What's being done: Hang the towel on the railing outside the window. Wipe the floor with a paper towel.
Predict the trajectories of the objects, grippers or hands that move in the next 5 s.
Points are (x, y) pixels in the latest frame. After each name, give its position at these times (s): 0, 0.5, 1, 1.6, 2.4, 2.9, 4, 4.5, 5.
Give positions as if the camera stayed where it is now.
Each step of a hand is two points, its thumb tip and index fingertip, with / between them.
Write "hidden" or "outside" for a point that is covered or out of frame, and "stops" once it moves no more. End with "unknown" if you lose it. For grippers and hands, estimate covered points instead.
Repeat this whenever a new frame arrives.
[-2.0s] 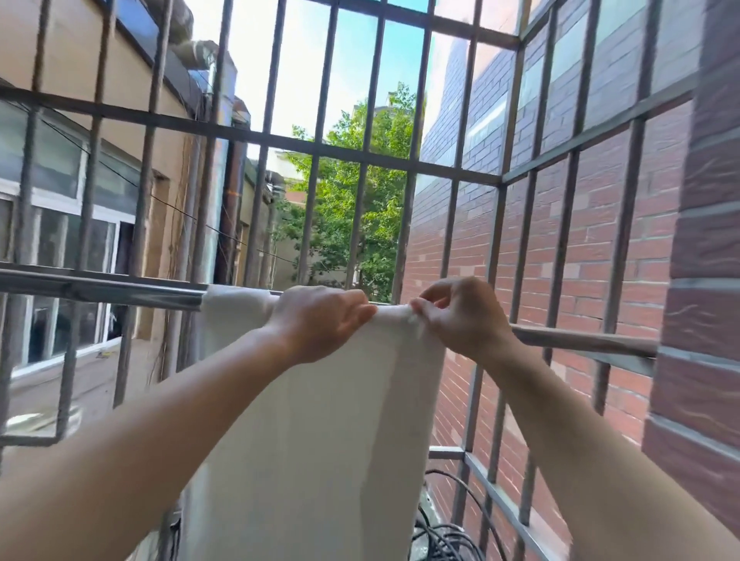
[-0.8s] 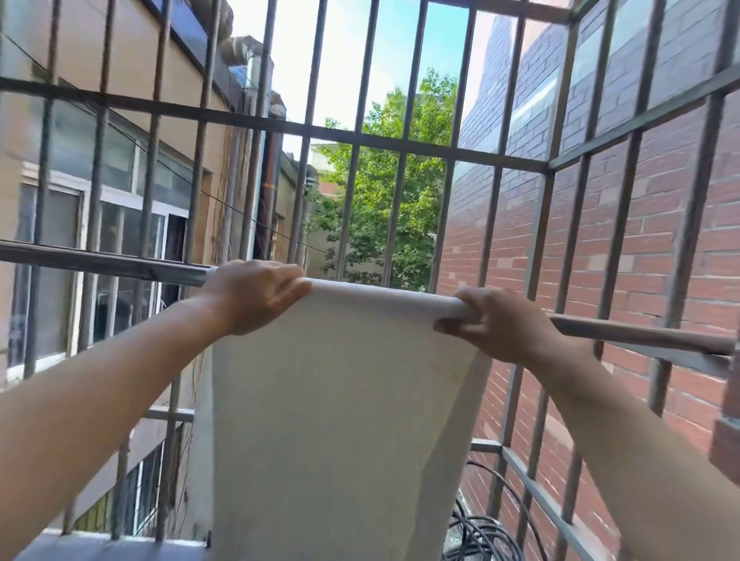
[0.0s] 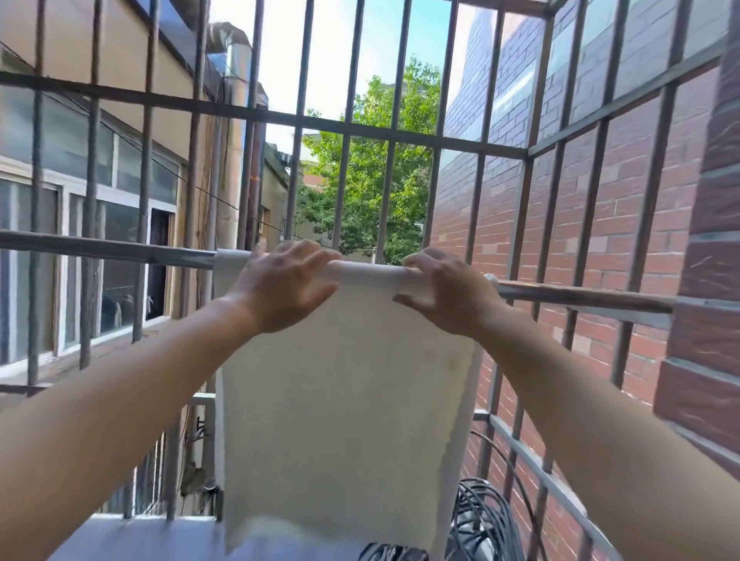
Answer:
left hand: (338, 283)/(336, 257) (278, 413)/(286, 370) outside unknown
right hand: (393, 293)/(402, 261) (334, 430)/(343, 374) outside outside unknown

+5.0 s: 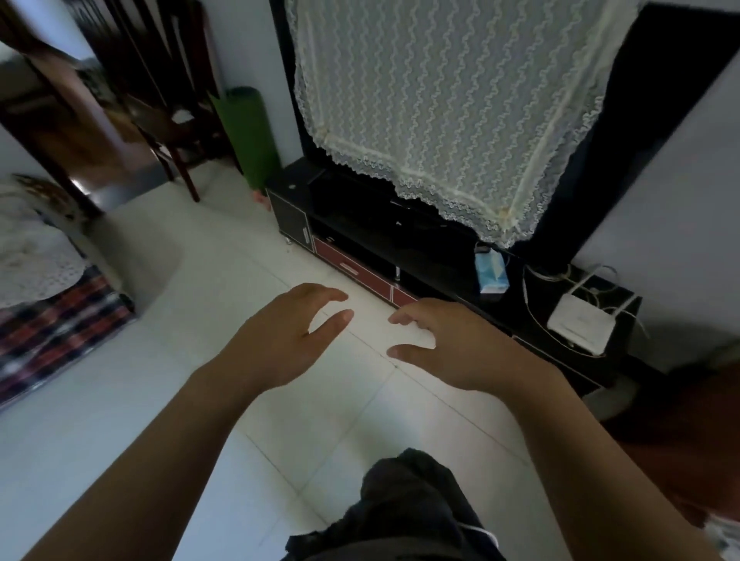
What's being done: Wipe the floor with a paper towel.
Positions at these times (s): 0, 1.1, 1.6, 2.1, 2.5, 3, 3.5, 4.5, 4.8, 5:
left hand: (352, 312)/(351, 291) (177, 75)/(178, 85) (147, 40)/(149, 48) (98, 23)/(98, 29) (72, 13)/(75, 16) (92, 7)/(96, 9) outside/(120, 1) (147, 46)/(155, 48) (164, 80)/(172, 82) (168, 90)/(175, 94)
right hand: (385, 348)/(384, 314) (201, 89)/(201, 90) (168, 53)/(172, 56) (113, 27)/(113, 30) (87, 20)/(91, 22) (109, 14)/(115, 16) (127, 7)/(136, 10) (152, 51)/(160, 54) (167, 81)/(178, 84) (170, 101)/(182, 100)

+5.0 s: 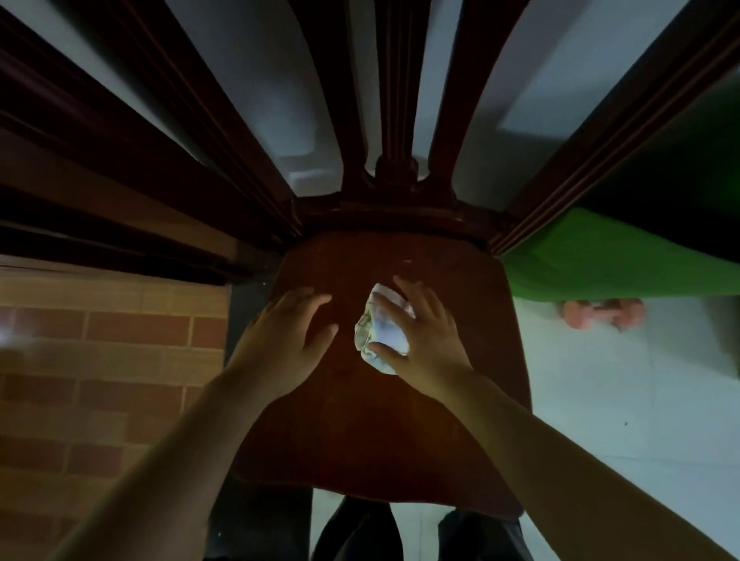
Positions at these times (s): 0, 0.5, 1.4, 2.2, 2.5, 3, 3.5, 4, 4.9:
crumpled white checked paper towel: (385, 330) (394, 325) hidden hidden hidden hidden hidden hidden outside
left hand: (338, 324)/(330, 289) (337, 341)/(330, 310) unknown
right hand: (369, 344)/(375, 291) (368, 359)/(375, 322) unknown

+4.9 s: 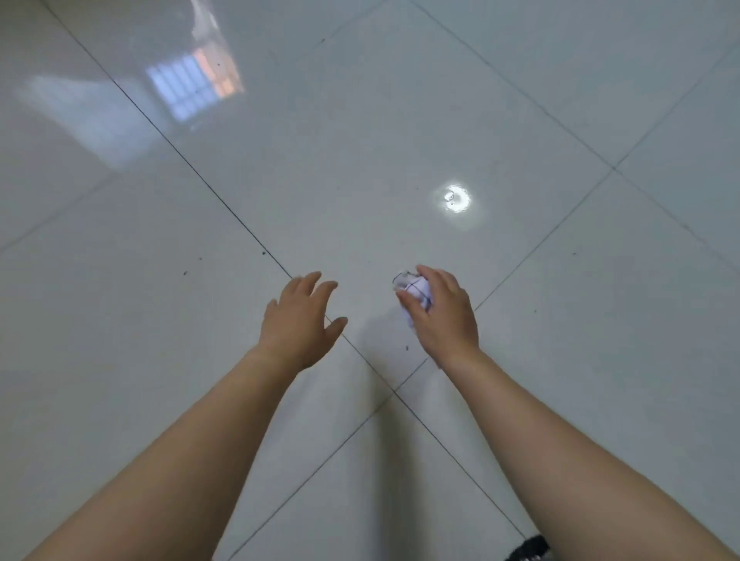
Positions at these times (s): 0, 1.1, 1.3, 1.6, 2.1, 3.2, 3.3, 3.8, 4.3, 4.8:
crumpled white checked paper towel: (415, 291) (434, 303) (455, 290) (460, 251) (448, 219) (399, 270) (405, 255) (386, 256) (417, 225) (429, 176)
left hand: (346, 315)/(331, 276) (393, 347)/(384, 279) (425, 328)/(418, 261) (429, 278)/(416, 213) (426, 279)/(413, 217) (347, 293)/(337, 237) (329, 299)/(308, 240) (321, 287)/(298, 243) (368, 228)/(354, 194) (378, 208)/(360, 178)
right hand: (403, 288)/(419, 266) (429, 310)/(440, 277) (448, 298)/(463, 273) (453, 255)/(465, 238) (442, 220)/(446, 205) (393, 267)/(399, 253) (402, 250)/(412, 241) (376, 254)/(391, 243) (413, 218)/(427, 213) (423, 168)/(433, 164)

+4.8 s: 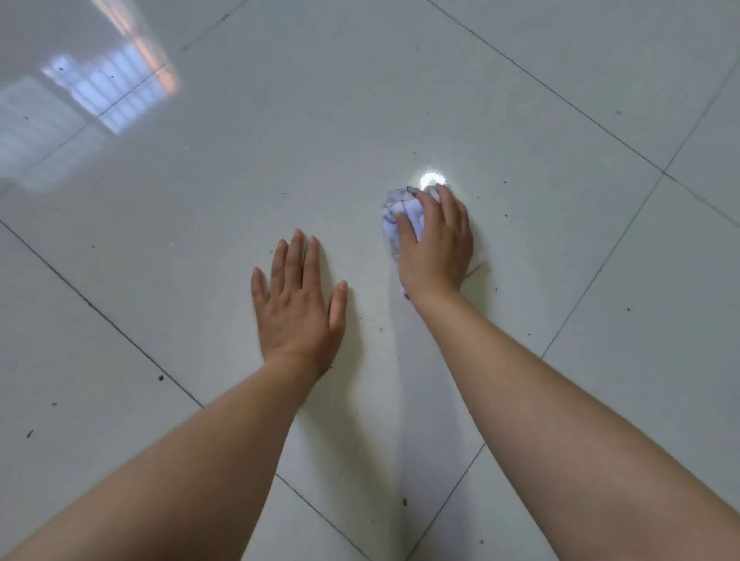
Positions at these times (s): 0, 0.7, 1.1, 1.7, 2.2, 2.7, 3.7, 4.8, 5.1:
crumpled white checked paper towel: (409, 215) (480, 197) (457, 213) (336, 286) (216, 251) (192, 226) (357, 160) (326, 138) (226, 147)
left hand: (337, 280)/(305, 234) (346, 288)/(329, 238) (349, 288)/(325, 241) (270, 290)/(253, 240) (100, 335)/(61, 297) (104, 337)/(72, 299) (210, 276)/(173, 235) (141, 207)/(102, 169) (136, 193)/(89, 158)
right hand: (400, 207)/(414, 195) (476, 193)/(492, 181) (450, 214)/(458, 198) (324, 286)/(339, 263) (194, 252)/(220, 232) (167, 228)/(195, 209) (344, 161)/(364, 147) (315, 135)/(333, 120) (208, 150)/(215, 131)

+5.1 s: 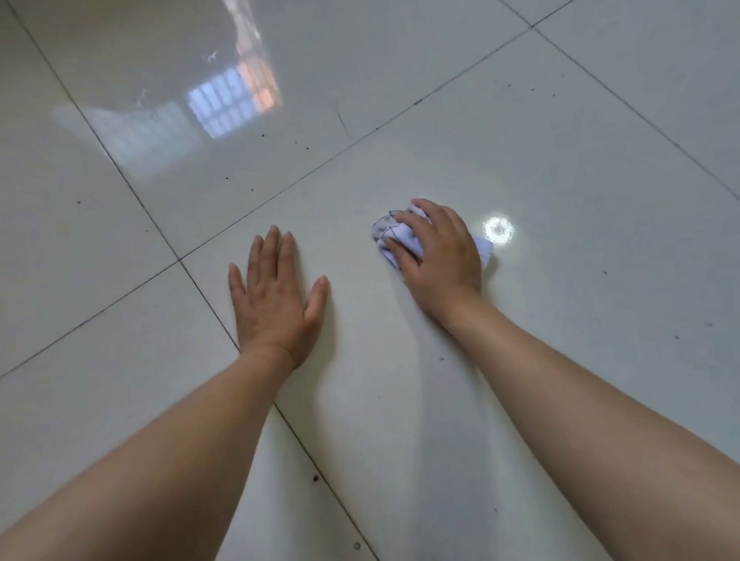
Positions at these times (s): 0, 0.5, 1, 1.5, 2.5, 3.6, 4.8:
crumpled white checked paper towel: (408, 236) (325, 191) (306, 168) (194, 110) (176, 102) (162, 32) (230, 83)
left hand: (319, 273)/(281, 230) (316, 277)/(289, 245) (144, 180)/(74, 165) (143, 178)/(87, 175) (147, 184)/(95, 183) (107, 61)/(86, 47) (156, 64)/(152, 37)
right hand: (392, 238)/(398, 217) (310, 190)/(319, 176) (288, 166)/(298, 149) (176, 108)/(191, 96) (161, 101)/(171, 89) (146, 32)/(158, 19) (220, 84)/(228, 70)

